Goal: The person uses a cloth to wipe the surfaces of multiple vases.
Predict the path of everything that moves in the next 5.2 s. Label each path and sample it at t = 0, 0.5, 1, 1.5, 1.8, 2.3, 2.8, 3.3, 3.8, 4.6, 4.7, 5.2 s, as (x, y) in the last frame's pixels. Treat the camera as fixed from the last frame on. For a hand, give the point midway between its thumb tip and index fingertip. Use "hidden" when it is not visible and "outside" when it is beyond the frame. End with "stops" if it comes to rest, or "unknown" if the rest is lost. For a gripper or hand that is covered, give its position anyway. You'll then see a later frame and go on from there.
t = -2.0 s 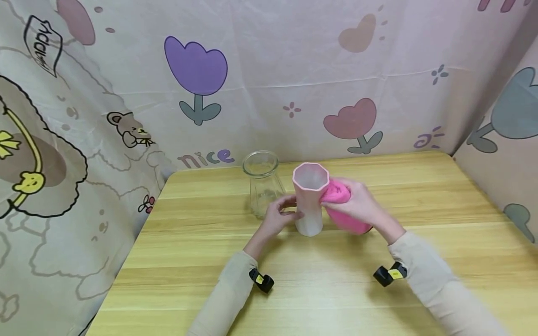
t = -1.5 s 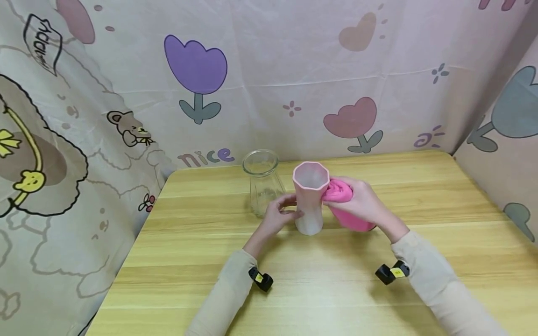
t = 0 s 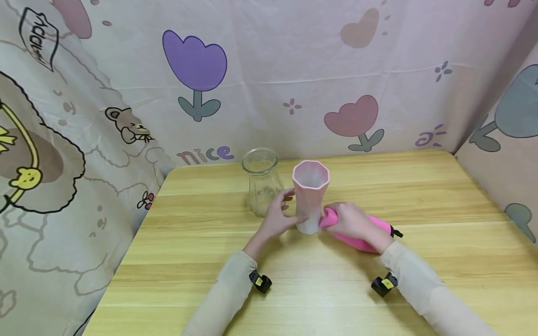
pink cloth: (353, 231) (356, 215) (358, 214) (360, 216) (357, 217) (358, 216) (347, 188) (340, 218) (340, 215) (353, 230) (354, 231) (347, 190)
right hand: (322, 226) (330, 201) (333, 199) (336, 199) (333, 202) (334, 200) (326, 175) (314, 210) (313, 205) (316, 229) (315, 229) (325, 177)

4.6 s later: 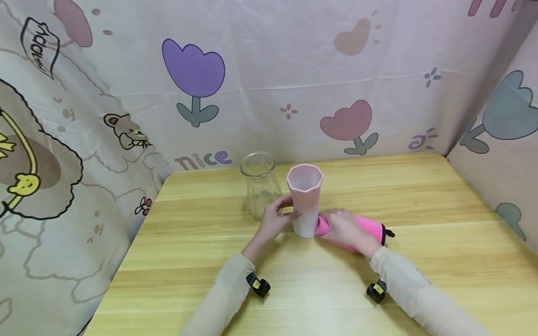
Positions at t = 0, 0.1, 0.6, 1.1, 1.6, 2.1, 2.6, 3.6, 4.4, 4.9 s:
pink cloth: (350, 231) (351, 231) (343, 191) (336, 222) (336, 221) (339, 216) (349, 231) (362, 225) (363, 228) (361, 229)
pink and white faceted vase: (305, 202) (305, 202) (305, 202) (305, 202) (305, 202) (305, 202) (305, 202) (306, 201) (315, 186) (320, 178)
left hand: (295, 207) (293, 207) (294, 207) (294, 207) (294, 208) (294, 208) (295, 207) (296, 211) (306, 196) (310, 187)
right hand: (313, 230) (313, 230) (322, 178) (310, 214) (311, 211) (313, 209) (312, 228) (339, 210) (340, 213) (337, 214)

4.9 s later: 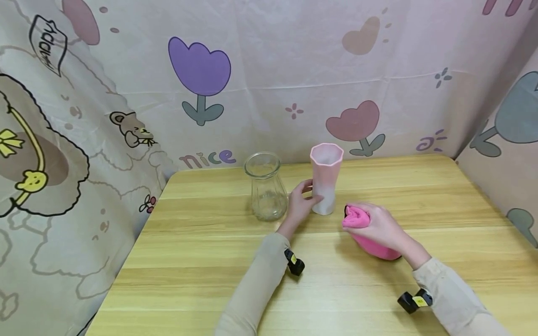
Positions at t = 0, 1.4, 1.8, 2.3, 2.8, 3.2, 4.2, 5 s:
pink cloth: (367, 232) (367, 234) (366, 234) (368, 235) (368, 235) (367, 235) (366, 233) (359, 219)
clear glass vase: (266, 188) (266, 188) (266, 188) (266, 188) (266, 188) (267, 188) (301, 207) (313, 215)
left hand: (315, 189) (308, 189) (293, 195) (257, 193) (253, 187) (257, 189) (293, 208) (296, 214)
right hand: (343, 217) (341, 218) (341, 219) (343, 219) (343, 220) (343, 219) (342, 217) (337, 205)

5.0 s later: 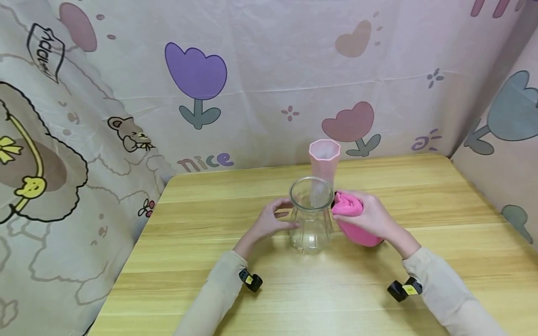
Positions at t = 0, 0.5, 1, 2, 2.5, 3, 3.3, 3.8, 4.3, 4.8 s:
pink cloth: (356, 218) (349, 212) (351, 232) (357, 232) (364, 237) (359, 219) (353, 209) (351, 234) (350, 231) (354, 233)
right hand: (333, 204) (328, 198) (323, 220) (323, 225) (325, 233) (333, 208) (328, 199) (322, 224) stops

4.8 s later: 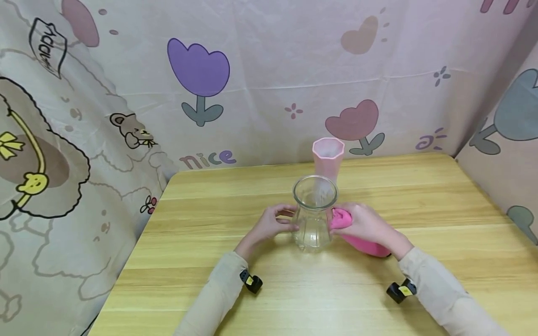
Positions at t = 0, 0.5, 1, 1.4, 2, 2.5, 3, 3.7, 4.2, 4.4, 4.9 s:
pink cloth: (357, 232) (368, 237) (365, 233) (364, 232) (366, 234) (365, 233) (358, 222) (347, 211) (347, 230) (355, 233) (346, 229)
left hand: (294, 221) (295, 216) (308, 212) (304, 212) (295, 209) (289, 214) (289, 222) stops
right hand: (326, 223) (331, 228) (337, 219) (337, 218) (338, 218) (338, 218) (334, 208) (325, 199) (319, 222) stops

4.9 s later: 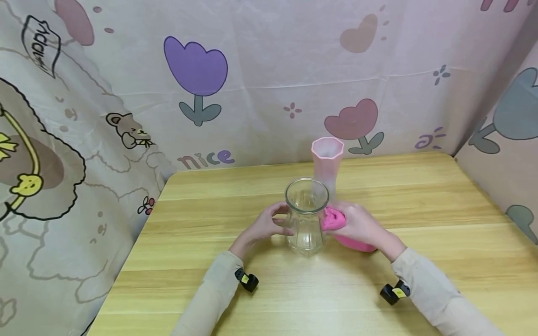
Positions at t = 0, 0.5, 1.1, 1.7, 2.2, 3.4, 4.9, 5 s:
pink cloth: (346, 230) (346, 231) (357, 224) (349, 204) (341, 224) (350, 235) (362, 236) (362, 236)
left hand: (289, 222) (289, 221) (289, 222) (289, 221) (289, 222) (289, 222) (302, 212) (303, 213)
right hand: (319, 224) (320, 226) (328, 214) (328, 194) (317, 217) (320, 225) (333, 222) (334, 222)

